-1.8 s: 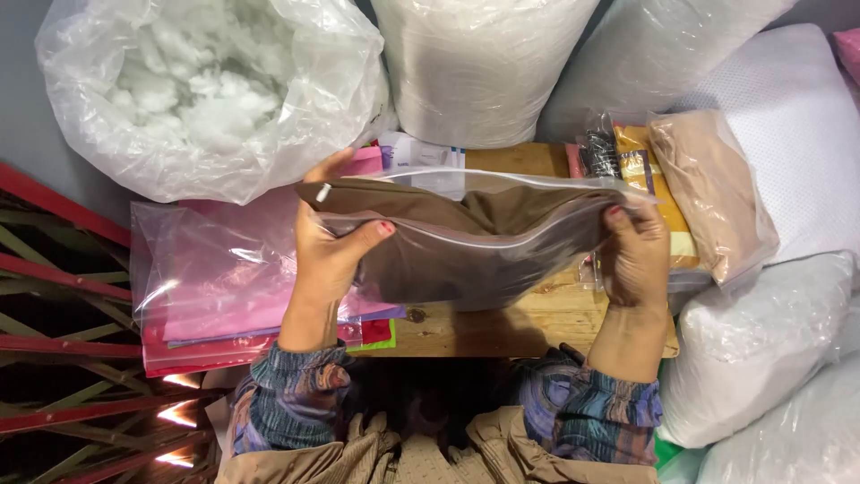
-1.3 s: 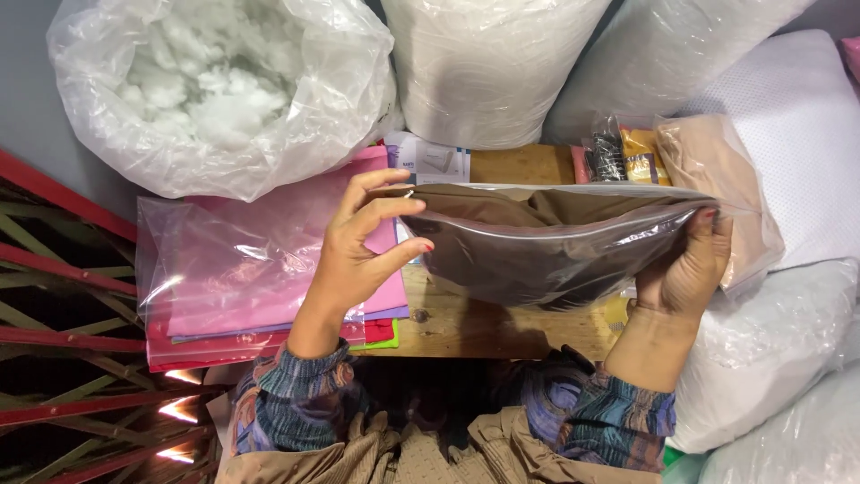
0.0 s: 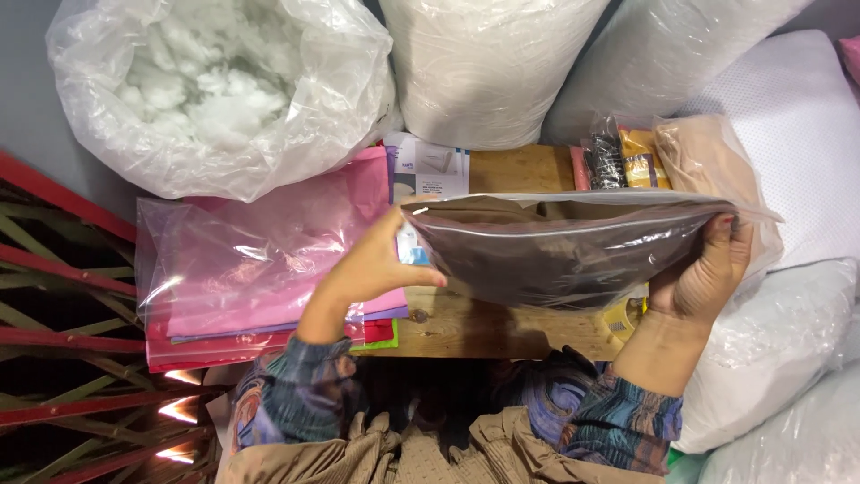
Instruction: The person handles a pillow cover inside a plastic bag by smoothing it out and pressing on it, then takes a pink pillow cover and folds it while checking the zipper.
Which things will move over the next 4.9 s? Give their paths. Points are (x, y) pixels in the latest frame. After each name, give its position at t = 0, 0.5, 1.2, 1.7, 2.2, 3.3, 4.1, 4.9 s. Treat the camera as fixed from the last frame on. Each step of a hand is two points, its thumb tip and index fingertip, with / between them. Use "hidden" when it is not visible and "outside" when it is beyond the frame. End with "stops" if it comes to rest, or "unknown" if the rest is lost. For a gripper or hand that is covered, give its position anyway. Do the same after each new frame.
brown pillow cover in clear plastic bag: (558, 249) (518, 257) (460, 244) (436, 280) (441, 274) (527, 233) (431, 241) (444, 243)
left hand: (438, 285)/(432, 203) (412, 249)/(410, 228) (373, 197)/(366, 189) (456, 285)/(439, 244) (445, 299)/(433, 263) (405, 256)/(408, 230) (449, 342)/(466, 317) (370, 221)/(339, 202)
right hand: (726, 216)/(726, 205) (716, 275)/(721, 261) (580, 208)/(626, 171) (476, 253)/(489, 227) (445, 273)/(459, 243) (609, 249)/(617, 217) (623, 238)/(605, 237) (523, 274)/(532, 273)

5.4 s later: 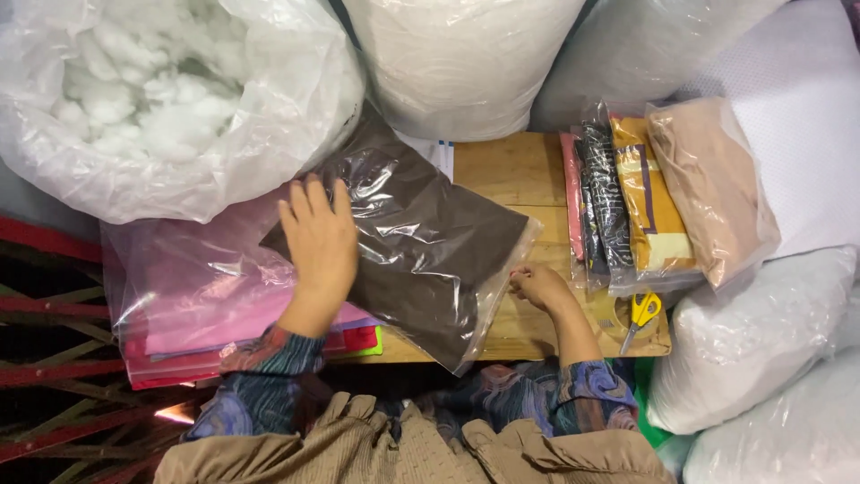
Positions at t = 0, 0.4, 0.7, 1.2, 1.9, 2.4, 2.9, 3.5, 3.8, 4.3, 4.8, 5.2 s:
brown pillow cover in clear plastic bag: (403, 242) (403, 238) (405, 237) (402, 243) (412, 242) (407, 249) (415, 249) (422, 251) (420, 251) (421, 270) (469, 332) (507, 362)
left hand: (349, 217)/(342, 185) (439, 278)/(422, 243) (434, 278)/(420, 246) (442, 274)/(427, 243) (445, 281)/(429, 247) (447, 283)/(433, 247) (450, 292)/(437, 252) (451, 300)/(440, 252) (455, 302)/(445, 254) (450, 320)/(444, 289) (384, 330)/(367, 316) (396, 378)/(383, 307)
right hand: (513, 277)/(512, 277) (523, 276)/(521, 271) (520, 277)/(520, 269) (514, 279)/(517, 271) (512, 250)/(515, 251) (504, 277)/(510, 272) (504, 289)/(509, 274) (556, 238)/(562, 234) (577, 236)/(590, 227) (515, 250)/(524, 246) (544, 264)/(546, 266) (710, 350)/(697, 313)

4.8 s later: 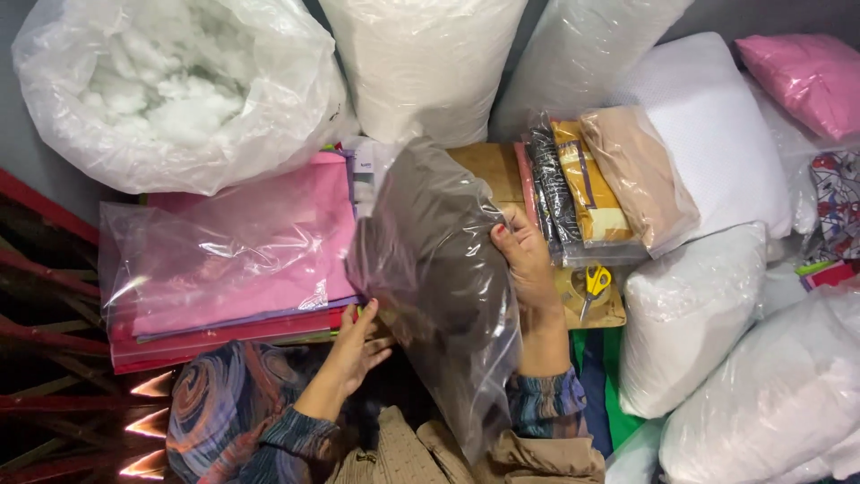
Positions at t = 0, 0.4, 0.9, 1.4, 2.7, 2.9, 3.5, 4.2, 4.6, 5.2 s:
brown pillow cover in clear plastic bag: (441, 282) (470, 294) (405, 236) (401, 234) (403, 241) (405, 234) (412, 244) (413, 245) (393, 247) (403, 242)
left hand: (372, 302)/(356, 304) (384, 323)/(371, 276) (381, 298)/(363, 263) (415, 333)/(419, 330) (388, 342)/(380, 332) (411, 308)/(409, 290) (404, 264)/(397, 248) (409, 264)/(405, 246) (405, 276)/(394, 264) (400, 275)/(392, 257)
right hand: (491, 222)/(494, 226) (600, 250)/(592, 232) (514, 302)/(521, 286) (445, 327)/(445, 323) (472, 319)/(467, 305) (445, 322)/(440, 313) (417, 327)/(420, 327) (423, 330)/(429, 305) (399, 309)/(406, 287) (444, 311)/(451, 296)

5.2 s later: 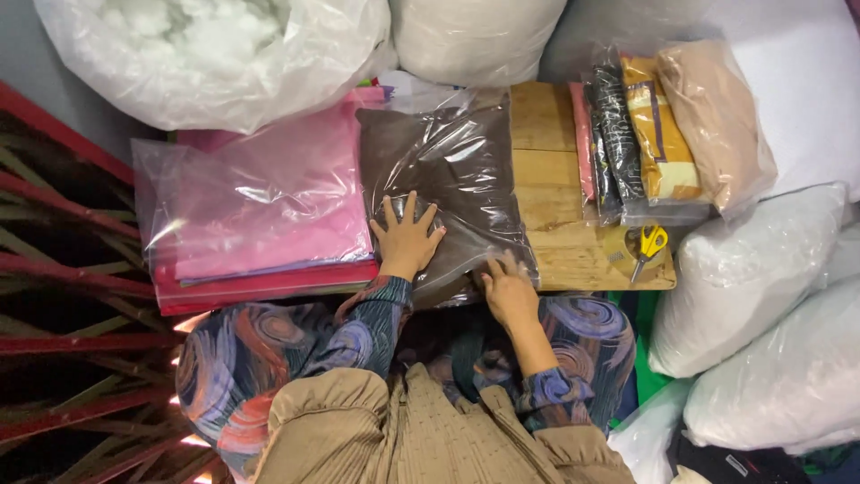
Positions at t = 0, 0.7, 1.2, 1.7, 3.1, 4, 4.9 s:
brown pillow cover in clear plastic bag: (443, 195) (443, 206) (499, 223) (516, 431) (437, 231) (430, 259) (456, 232)
left hand: (441, 231)/(431, 211) (410, 305)/(416, 275) (415, 202)/(413, 162) (392, 340)/(390, 292) (387, 218)/(401, 186) (355, 212)/(357, 171) (408, 212)/(418, 189)
right hand: (485, 270)/(492, 254) (470, 317)/(464, 259) (580, 261)/(571, 232) (689, 470)/(678, 372) (529, 197)/(533, 159) (501, 259)/(499, 205) (550, 185)/(561, 138)

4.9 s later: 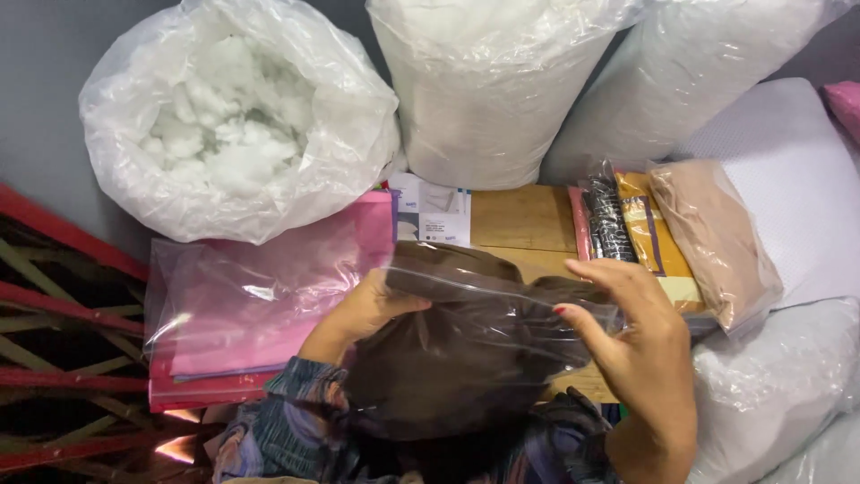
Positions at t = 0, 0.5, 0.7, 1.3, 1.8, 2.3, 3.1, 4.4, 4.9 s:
brown pillow cover in clear plastic bag: (468, 343) (488, 366) (466, 365) (454, 352) (446, 361) (577, 280) (445, 305) (426, 306) (427, 304)
left hand: (422, 311)/(432, 289) (458, 357)/(467, 277) (419, 308)/(418, 292) (384, 265)/(371, 253) (406, 292)/(393, 280) (324, 236)/(346, 212) (437, 338)/(426, 294) (464, 359)/(453, 306) (457, 365)/(450, 311)
right hand: (561, 310)/(571, 266) (470, 306)/(464, 293) (476, 318)/(473, 295) (587, 304)/(561, 310) (509, 350)/(507, 344) (755, 301)/(755, 281) (531, 365)/(529, 354) (525, 318)/(523, 322) (521, 298)/(526, 296)

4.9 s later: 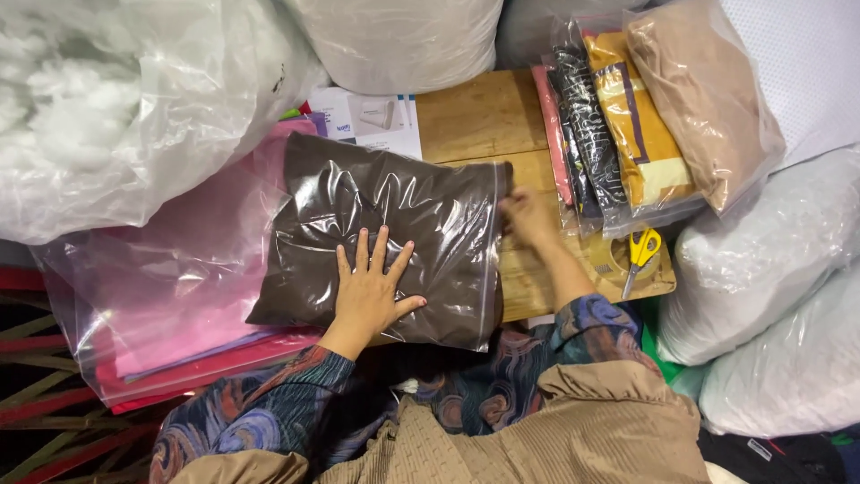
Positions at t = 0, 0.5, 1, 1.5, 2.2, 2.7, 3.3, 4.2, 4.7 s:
brown pillow cover in clear plastic bag: (387, 242) (389, 241) (390, 240) (380, 236) (370, 236) (368, 234) (381, 244) (435, 258) (450, 276)
left hand: (426, 304)/(411, 247) (440, 307)/(429, 251) (457, 322)/(456, 268) (461, 323)/(468, 270) (457, 330)/(464, 275) (459, 332)/(467, 274) (480, 333)/(489, 316) (259, 198)/(261, 181) (332, 251)/(313, 216)
right hand: (493, 214)/(499, 211) (508, 264)/(510, 259) (494, 298)/(484, 289) (458, 321)/(459, 295) (473, 241)/(473, 204) (470, 235)/(466, 192) (539, 297)/(538, 266) (542, 234)/(551, 204) (592, 222)/(584, 187)

